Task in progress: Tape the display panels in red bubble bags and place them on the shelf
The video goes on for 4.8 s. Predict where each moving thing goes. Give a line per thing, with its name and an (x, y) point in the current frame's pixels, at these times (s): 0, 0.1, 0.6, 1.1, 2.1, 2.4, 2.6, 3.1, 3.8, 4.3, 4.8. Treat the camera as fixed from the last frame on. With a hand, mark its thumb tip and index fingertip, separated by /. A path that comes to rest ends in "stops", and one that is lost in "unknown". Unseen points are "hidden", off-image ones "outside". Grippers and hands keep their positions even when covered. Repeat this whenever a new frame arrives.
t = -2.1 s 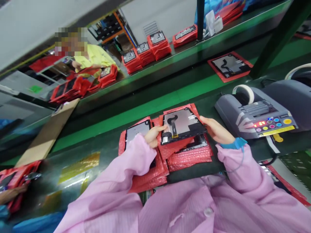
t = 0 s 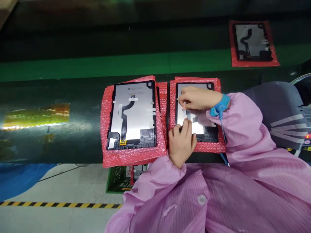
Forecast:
display panel on red bubble bag: (196, 113) (196, 113) (196, 113) (196, 113) (196, 113) (196, 113) (196, 113) (196, 113) (196, 113) (198, 115) (146, 108)
white tape strip: (187, 113) (187, 113) (185, 108) (185, 108) (185, 108) (185, 108) (185, 108) (185, 108) (185, 108) (185, 108) (120, 101)
white tape strip: hidden hidden hidden hidden outside (261, 129) (197, 101) (195, 101) (195, 99) (195, 99) (139, 76)
left hand: (194, 134)/(190, 121) (193, 133)/(189, 122) (194, 127)/(190, 115) (195, 119)/(189, 107) (197, 121)/(190, 110) (194, 119)/(190, 106) (194, 118)/(194, 104) (195, 118)/(194, 104) (178, 116)/(174, 105) (179, 115)/(179, 114) (119, 113)/(118, 114)
right hand: (183, 110)/(186, 107) (181, 109)/(185, 102) (218, 137)/(216, 133) (292, 182)/(277, 177) outside (296, 140)/(284, 142) (204, 99)/(204, 103) (198, 97)/(197, 102) (212, 99)/(217, 98) (218, 102)/(220, 100) (233, 98)/(235, 94)

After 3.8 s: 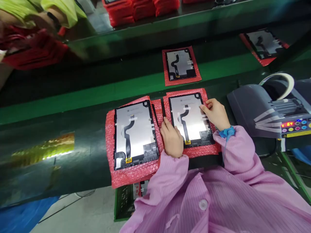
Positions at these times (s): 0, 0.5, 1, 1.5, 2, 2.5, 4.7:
display panel on red bubble bag: (190, 120) (192, 121) (145, 127) (137, 134) stops
display panel on red bubble bag: (181, 65) (181, 65) (181, 65) (181, 65) (178, 55) (177, 46) hidden
display panel on red bubble bag: (263, 44) (263, 44) (263, 44) (263, 44) (263, 44) (263, 44) (203, 118)
white tape strip: (179, 118) (179, 118) (123, 125) (121, 133) stops
white tape strip: (187, 108) (187, 108) (136, 101) (130, 119) stops
left hand: (174, 126)/(169, 117) (175, 125)/(176, 124) (123, 135)/(123, 136) (107, 129)/(105, 127) unknown
right hand: (201, 105)/(205, 104) (207, 108)/(208, 106) (217, 103)/(218, 99) (212, 105)/(212, 102) (215, 103)/(213, 102) (215, 101)/(212, 100) (222, 141)/(221, 133)

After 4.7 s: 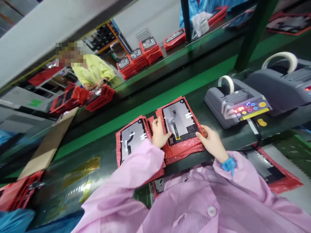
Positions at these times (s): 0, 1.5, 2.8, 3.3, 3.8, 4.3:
white tape strip: (253, 126) (172, 123) hidden hidden hidden hidden
white tape strip: hidden hidden outside (191, 118) (175, 114) (175, 114)
left hand: (173, 132)/(167, 120) (180, 135)/(177, 130) (183, 123)/(178, 116) stops
right hand: (196, 135)/(198, 130) (169, 120)/(170, 120) outside (193, 116)/(196, 121) (177, 111)/(177, 114) (176, 111)/(178, 111)

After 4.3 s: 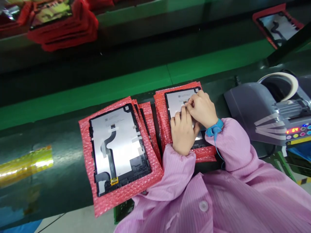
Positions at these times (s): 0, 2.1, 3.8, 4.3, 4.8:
display panel on red bubble bag: (187, 118) (31, 181) hidden hidden (114, 153)
display panel on red bubble bag: (278, 27) (278, 27) hidden hidden (215, 42)
white tape strip: (185, 106) outside hidden hidden hidden
left hand: (199, 121)/(189, 108) outside/(3, 196) unknown
right hand: (188, 103)/(190, 103) (108, 138)/(107, 129) (215, 112)/(214, 116) (216, 110)/(213, 112) (224, 105)/(227, 97)

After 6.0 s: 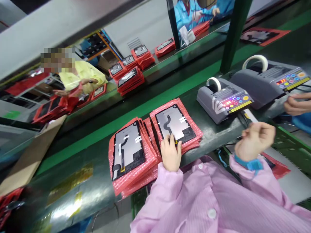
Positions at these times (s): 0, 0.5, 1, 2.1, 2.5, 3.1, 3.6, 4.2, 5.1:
display panel on red bubble bag: (174, 126) (174, 126) (174, 126) (174, 126) (174, 126) (174, 126) (174, 126) (174, 125) (153, 137)
white tape strip: (251, 116) (165, 127) (165, 129) hidden hidden hidden hidden hidden (133, 133)
white tape strip: hidden hidden hidden (291, 93) outside (168, 117) (167, 117) (167, 117) (147, 122)
left hand: (180, 140)/(174, 134) (178, 140)/(173, 134) (177, 139)/(173, 134) (175, 128)/(171, 123) (175, 128)/(171, 122) (175, 128)/(171, 121) (174, 127)/(171, 121) (166, 128)/(166, 124) (130, 139)/(126, 135)
right hand: (258, 123)/(255, 127) (161, 124)/(165, 123) (162, 125)/(165, 125) (295, 96)/(292, 98) (242, 103)/(242, 103) (170, 115)/(170, 117) (170, 115)/(171, 118) (177, 109)/(181, 108) (168, 109)/(173, 109)

